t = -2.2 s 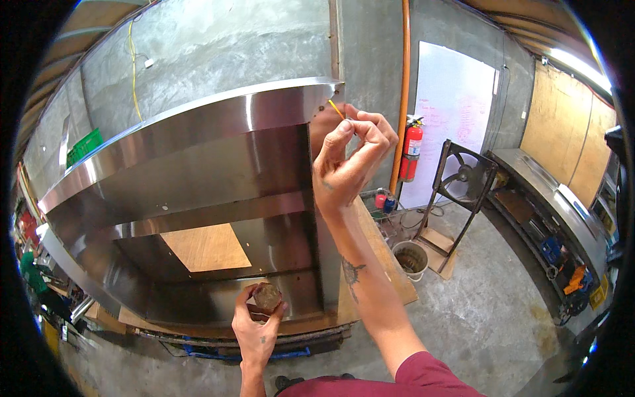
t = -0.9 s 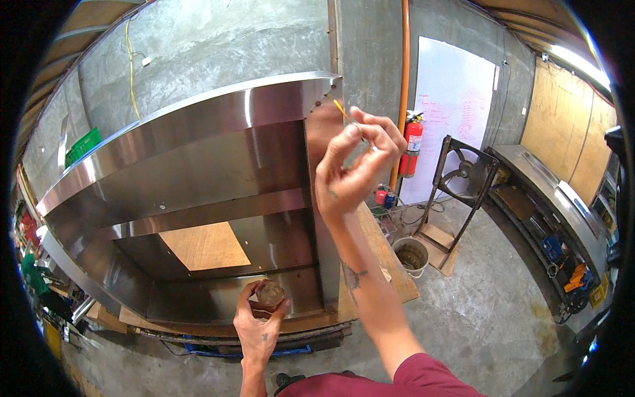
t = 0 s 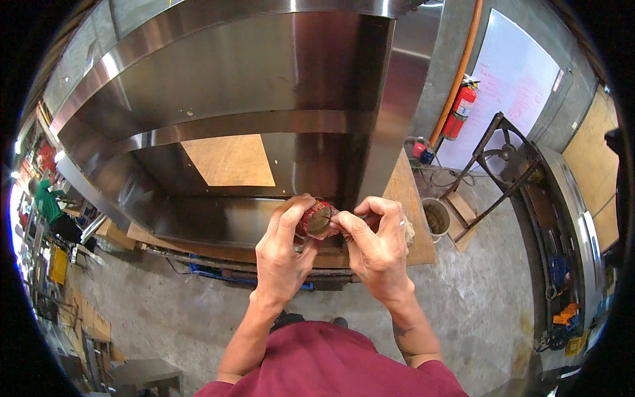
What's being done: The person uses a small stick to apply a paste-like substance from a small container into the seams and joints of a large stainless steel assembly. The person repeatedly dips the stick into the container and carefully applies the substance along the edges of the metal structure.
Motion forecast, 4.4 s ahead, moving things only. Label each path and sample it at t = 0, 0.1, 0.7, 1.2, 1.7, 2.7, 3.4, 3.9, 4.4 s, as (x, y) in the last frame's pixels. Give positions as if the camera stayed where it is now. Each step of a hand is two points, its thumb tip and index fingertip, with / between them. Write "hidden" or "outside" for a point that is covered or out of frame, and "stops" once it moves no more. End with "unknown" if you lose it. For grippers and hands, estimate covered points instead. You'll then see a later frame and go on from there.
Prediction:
small red paste container: (317, 219) (317, 219) (304, 220) (303, 220) (304, 217) (305, 216) (306, 216) (303, 214) (312, 213)
thin yellow-tipped applicator stick: (330, 218) (331, 220) (439, 23) (424, 23) (421, 22) (422, 22) (420, 23) (385, 89) (327, 210)
left hand: (315, 234)/(307, 198) (315, 235)/(305, 198) (319, 235)/(294, 204) (316, 233)/(290, 202) (317, 232)/(291, 201) (317, 232)/(293, 200) (319, 233)/(294, 202) (315, 230)/(289, 198) (320, 225)/(298, 193)
right hand: (344, 232)/(338, 215) (344, 230)/(341, 215) (441, 46)/(456, 49) (422, 37)/(442, 39) (418, 35)/(437, 36) (420, 36)/(438, 35) (419, 37)/(437, 36) (395, 110)/(409, 106) (339, 216)/(343, 204)

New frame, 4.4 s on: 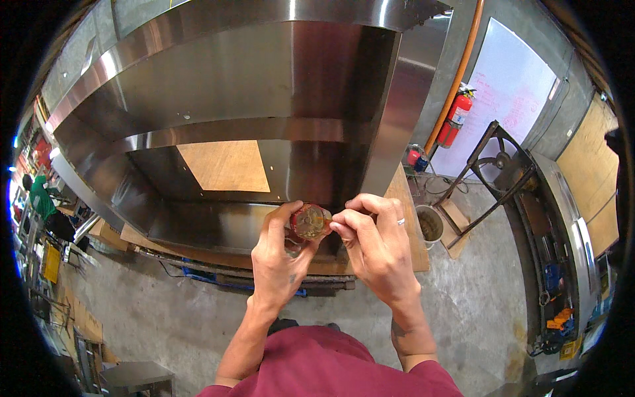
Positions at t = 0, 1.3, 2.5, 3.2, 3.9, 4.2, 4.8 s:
thin yellow-tipped applicator stick: (326, 220) (423, 41) (423, 41) (333, 214) (325, 218) (326, 220) (425, 45)
right hand: (337, 227)/(342, 215) (417, 57)/(442, 58) (418, 58)/(440, 55) (347, 220)/(356, 209) (339, 229)/(334, 212) (340, 223)/(342, 211) (433, 59)/(447, 59)

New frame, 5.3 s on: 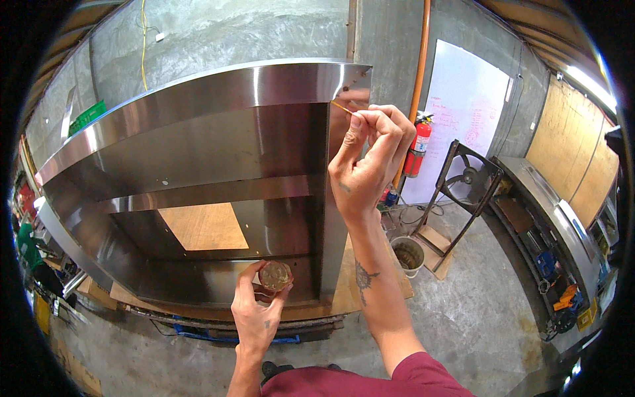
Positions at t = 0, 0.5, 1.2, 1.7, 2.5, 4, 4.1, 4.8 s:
small red paste container: (275, 277) (273, 277) (277, 258) (262, 243) (249, 243) (242, 243) (243, 242) (254, 247)
thin yellow-tipped applicator stick: (343, 108) (343, 108) (299, 249) (265, 240) (311, 131) (324, 113) (325, 112) (265, 236)
left hand: (287, 287)/(262, 263) (286, 286)/(262, 264) (288, 270)/(264, 244) (266, 260)/(251, 226) (255, 259)/(245, 230) (249, 256)/(239, 228) (249, 256)/(240, 228) (257, 260)/(249, 231)
right hand: (351, 116)/(361, 115) (350, 116)/(361, 115) (310, 252)/(315, 246) (277, 250)/(269, 240) (314, 145)/(323, 146) (317, 125)/(333, 124) (317, 125)/(334, 124) (268, 251)/(270, 249)

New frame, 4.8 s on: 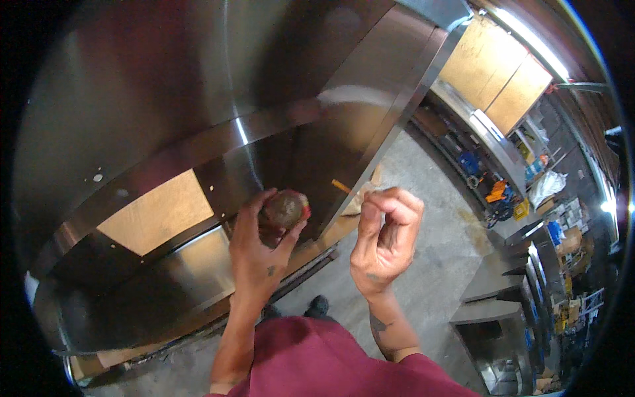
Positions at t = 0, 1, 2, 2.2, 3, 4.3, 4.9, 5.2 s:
small red paste container: (286, 209) (317, 227) (353, 263) (330, 280) (268, 301) (258, 295) stops
thin yellow-tipped applicator stick: (344, 188) (332, 225) (381, 263) (371, 261) (315, 243) stops
left hand: (297, 225)/(270, 192) (318, 246)/(309, 207) (365, 276)/(344, 253) (342, 289)/(319, 269) (278, 311)/(259, 287) (267, 307)/(251, 282) stops
right hand: (355, 204)/(369, 200) (335, 232)/(344, 227) (389, 272)/(391, 268) (378, 271)/(378, 269) (313, 248)/(317, 251) stops

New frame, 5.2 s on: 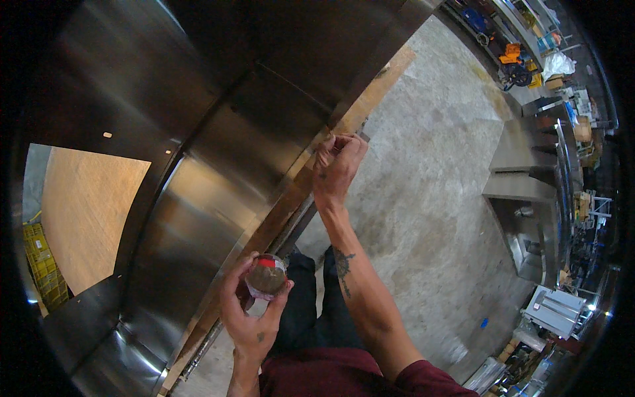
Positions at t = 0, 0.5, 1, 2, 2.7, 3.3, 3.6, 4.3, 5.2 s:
small red paste container: (266, 276) (289, 220) (311, 227) (267, 249) (264, 250) (266, 249) (267, 249) (277, 248) (366, 197)
thin yellow-tipped applicator stick: (330, 131) (313, 229) (326, 231) (335, 137) (335, 135) (335, 134) (336, 134) (336, 135) (418, 166)
left hand: (288, 287)/(247, 258) (298, 238)/(272, 200) (314, 241)/(301, 209) (284, 260)/(251, 232) (280, 261)/(247, 232) (280, 260)/(248, 232) (279, 259)/(249, 232) (291, 260)/(258, 232) (379, 205)/(355, 186)
right hand: (330, 142)/(337, 141) (328, 243)/(338, 229) (335, 248)/(335, 231) (342, 140)/(341, 145) (341, 137)/(341, 142) (339, 138)/(340, 145) (343, 139)/(341, 144) (344, 141)/(343, 145) (428, 174)/(424, 171)

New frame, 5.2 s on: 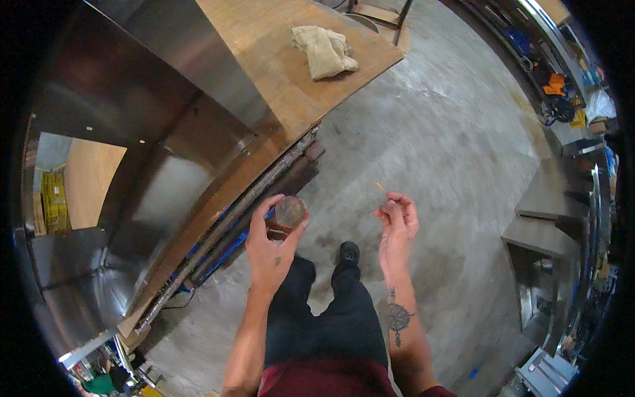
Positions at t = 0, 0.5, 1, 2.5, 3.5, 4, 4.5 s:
small red paste container: (289, 212) (275, 202) (274, 197) stops
thin yellow-tipped applicator stick: (381, 189) (350, 156) (305, 184) (302, 123) (288, 122) stops
left hand: (305, 225)/(278, 198) (286, 212)/(266, 189) (281, 207)/(262, 193) (281, 201)/(262, 190) stops
right hand: (392, 201)/(388, 196) (363, 170)/(361, 159) (321, 189)/(320, 181) (308, 126)/(313, 121) (297, 121)/(300, 115) stops

